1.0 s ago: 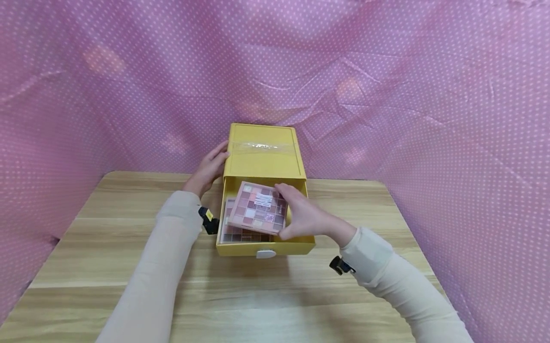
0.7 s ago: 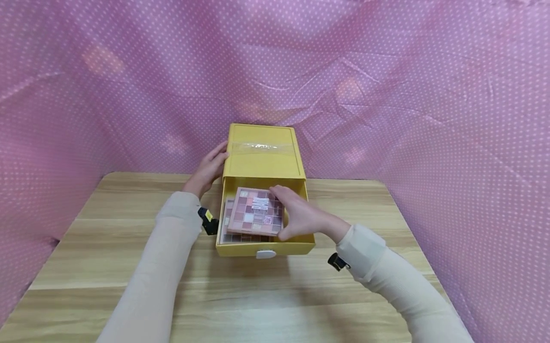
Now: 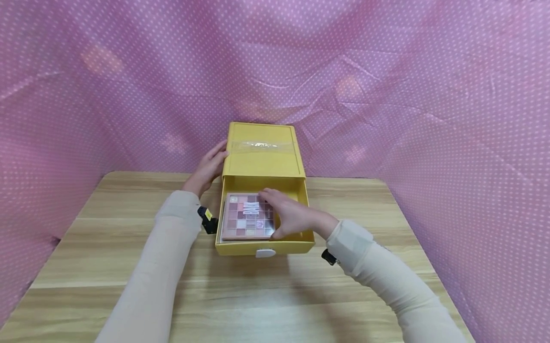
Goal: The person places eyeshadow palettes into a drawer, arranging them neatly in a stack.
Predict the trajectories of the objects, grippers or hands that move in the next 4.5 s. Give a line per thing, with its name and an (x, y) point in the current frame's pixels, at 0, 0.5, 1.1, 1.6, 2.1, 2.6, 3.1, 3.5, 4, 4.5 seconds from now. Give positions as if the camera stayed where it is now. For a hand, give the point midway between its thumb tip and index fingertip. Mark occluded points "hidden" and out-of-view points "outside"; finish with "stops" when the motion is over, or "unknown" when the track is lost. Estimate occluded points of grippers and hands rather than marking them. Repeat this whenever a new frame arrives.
pink eyeshadow palette: (249, 216) (249, 220) (249, 221) (249, 221) (249, 221) (249, 221) (249, 221) (249, 221) (249, 215) (247, 202)
right hand: (261, 216) (260, 219) (260, 206) (258, 235) (250, 275) (250, 283) (256, 267) (261, 258) (264, 251) (260, 237)

